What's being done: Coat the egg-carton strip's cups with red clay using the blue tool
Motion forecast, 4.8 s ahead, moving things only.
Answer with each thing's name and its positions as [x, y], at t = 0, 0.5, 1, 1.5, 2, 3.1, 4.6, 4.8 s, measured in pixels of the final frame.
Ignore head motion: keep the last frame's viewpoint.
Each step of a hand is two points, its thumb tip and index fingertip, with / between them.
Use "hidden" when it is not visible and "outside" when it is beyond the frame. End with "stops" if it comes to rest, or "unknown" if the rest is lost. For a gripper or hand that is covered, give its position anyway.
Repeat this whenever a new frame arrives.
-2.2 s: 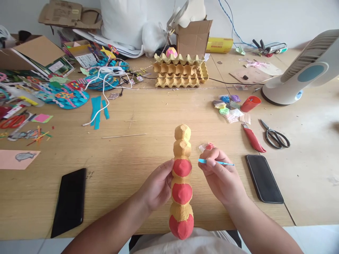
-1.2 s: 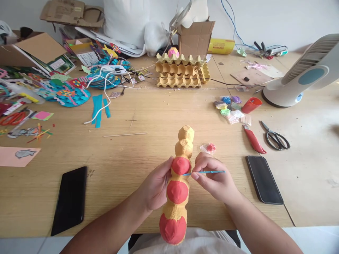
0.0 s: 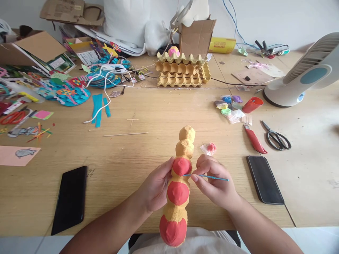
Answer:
yellow egg-carton strip with red clay cups: [180, 184] [180, 184] [179, 184] [179, 183] [179, 183] [181, 182] [185, 175] [183, 176]
thin blue sculpting tool: [206, 176] [206, 177] [204, 177] [208, 177] [207, 180] [209, 176] [207, 168] [208, 168]
right hand: [193, 174]/[197, 181] [193, 176]/[197, 182] [192, 176]/[196, 182] [194, 176]/[199, 182] [193, 178]/[198, 183] [183, 176]/[190, 179] [192, 162]/[191, 169] [194, 161]/[191, 169]

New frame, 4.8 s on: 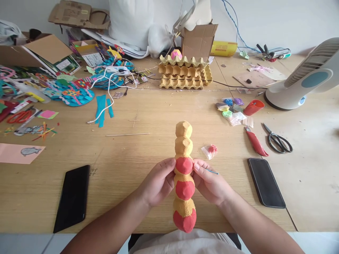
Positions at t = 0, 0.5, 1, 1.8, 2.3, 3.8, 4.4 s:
thin blue sculpting tool: [209, 169] [216, 170] [210, 169] [206, 170] [203, 172] [210, 170] [210, 172]
left hand: [175, 157]/[186, 164] [181, 162]/[188, 163] [178, 161]/[187, 164] [176, 159]/[184, 166] [183, 167]/[186, 167] [183, 166]/[187, 172] [183, 165]/[185, 174]
right hand: [195, 162]/[192, 170] [196, 158]/[191, 168] [193, 160]/[194, 169] [189, 168]/[192, 172] [187, 171]/[184, 172] [190, 168]/[193, 176] [191, 169]/[189, 175]

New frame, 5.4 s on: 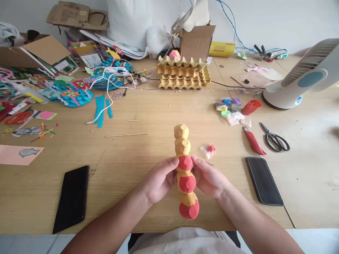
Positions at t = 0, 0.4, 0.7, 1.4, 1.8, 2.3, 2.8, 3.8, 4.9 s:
yellow egg-carton strip with red clay cups: [185, 172] [186, 170] [186, 169] [187, 166] [186, 162] [184, 160] [183, 161] [186, 158] [186, 158]
thin blue sculpting tool: [209, 164] [207, 164] [206, 164] [203, 164] [201, 160] [198, 161] [195, 163] [214, 157] [207, 164]
small clear bag of red clay: [209, 150] [209, 150] [209, 150] [209, 150] [209, 150] [209, 150] [209, 150] [196, 151] [185, 158]
left hand: [179, 157]/[187, 162] [178, 156]/[187, 160] [180, 158]/[186, 159] [179, 157]/[184, 158] [182, 158]/[185, 152] [177, 158]/[176, 149] [176, 160]/[179, 152] [179, 160]/[181, 158] [176, 159]/[178, 161]
right hand: [192, 155]/[187, 160] [193, 156]/[190, 162] [191, 157]/[189, 161] [189, 159]/[188, 161] [188, 156]/[186, 159] [186, 159]/[183, 163] [188, 160]/[186, 162] [202, 151]/[204, 156] [193, 159]/[194, 163]

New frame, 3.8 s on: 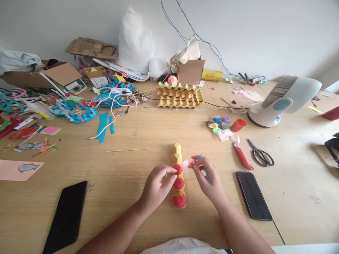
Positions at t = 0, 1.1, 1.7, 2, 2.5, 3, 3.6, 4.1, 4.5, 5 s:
thin blue sculpting tool: [206, 171] [199, 178] [197, 179] [197, 180] [194, 182] [199, 188] [198, 192] [195, 180] [197, 185] [197, 183]
small clear bag of red clay: [189, 166] [179, 172] [179, 176] [178, 178] [179, 178] [180, 183] [178, 186] [180, 180] [179, 186] [179, 185]
left hand: [173, 175]/[176, 172] [171, 174]/[173, 175] [177, 178]/[183, 174] [179, 180]/[184, 175] [178, 179]/[183, 179] [180, 182]/[183, 187] [179, 186]/[182, 187] [177, 182]/[182, 177] [180, 187]/[185, 181] [177, 185]/[182, 183]
right hand: [195, 166]/[196, 170] [186, 174]/[187, 177] [184, 177]/[185, 180] [183, 177]/[185, 180] [179, 184]/[178, 171] [179, 187]/[183, 185] [180, 189]/[183, 191] [181, 183]/[180, 176] [182, 181]/[188, 188] [182, 178]/[182, 188]

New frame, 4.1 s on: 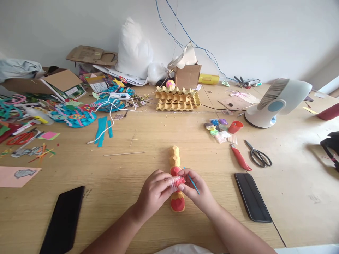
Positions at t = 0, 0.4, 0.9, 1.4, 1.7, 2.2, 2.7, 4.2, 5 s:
thin blue sculpting tool: [193, 182] [196, 187] [195, 185] [197, 184] [193, 183] [191, 193] [191, 197] [192, 199] [190, 195]
small clear bag of red clay: [179, 183] [178, 188] [177, 187] [178, 184] [177, 181] [177, 190] [176, 190] [176, 193] [175, 189]
left hand: [176, 185]/[180, 180] [178, 190]/[183, 184] [175, 187]/[180, 185] [176, 187]/[182, 179] [175, 184]/[180, 178] [178, 188]/[179, 192] [179, 192]/[181, 193] [176, 194]/[174, 197] [179, 189]/[182, 187]
right hand: [179, 185]/[178, 179] [180, 183]/[186, 191] [180, 180]/[180, 191] [185, 175]/[185, 189] [180, 188]/[178, 172] [177, 195]/[175, 187] [177, 198]/[174, 186] [177, 197]/[176, 194] [180, 191]/[175, 183]

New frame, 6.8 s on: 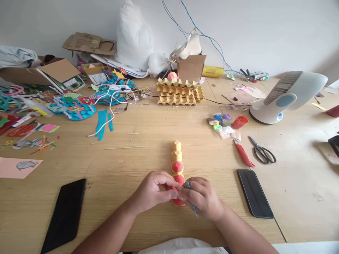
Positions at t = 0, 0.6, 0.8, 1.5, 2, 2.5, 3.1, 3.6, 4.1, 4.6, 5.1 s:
thin blue sculpting tool: [193, 200] [193, 194] [201, 181] [204, 183] [194, 181] [191, 183] [190, 187] [196, 184] [196, 183] [197, 180] [197, 180]
small clear bag of red clay: [179, 192] [178, 186] [190, 176] [180, 178] [177, 183] [178, 181] [180, 182] stops
small piece of red clay: [171, 188] [172, 180] [158, 158] [165, 176] hidden hidden hidden hidden hidden hidden hidden
left hand: [181, 194]/[181, 192] [174, 180]/[176, 181] [158, 161]/[160, 160] [167, 171]/[167, 172] [171, 178]/[175, 178] [169, 177]/[173, 173] [174, 184]/[178, 181] [176, 182]/[182, 178] [178, 186]/[179, 182] [176, 181]/[182, 175] [176, 179]/[176, 183]
right hand: [181, 195]/[177, 192] [182, 188]/[181, 188] [187, 178]/[188, 178] [187, 171]/[182, 176] [181, 177]/[178, 181] [178, 184]/[174, 178] [177, 188]/[174, 175] [183, 178]/[179, 176] [182, 176]/[179, 178] [184, 173]/[182, 175] [185, 173]/[183, 177]

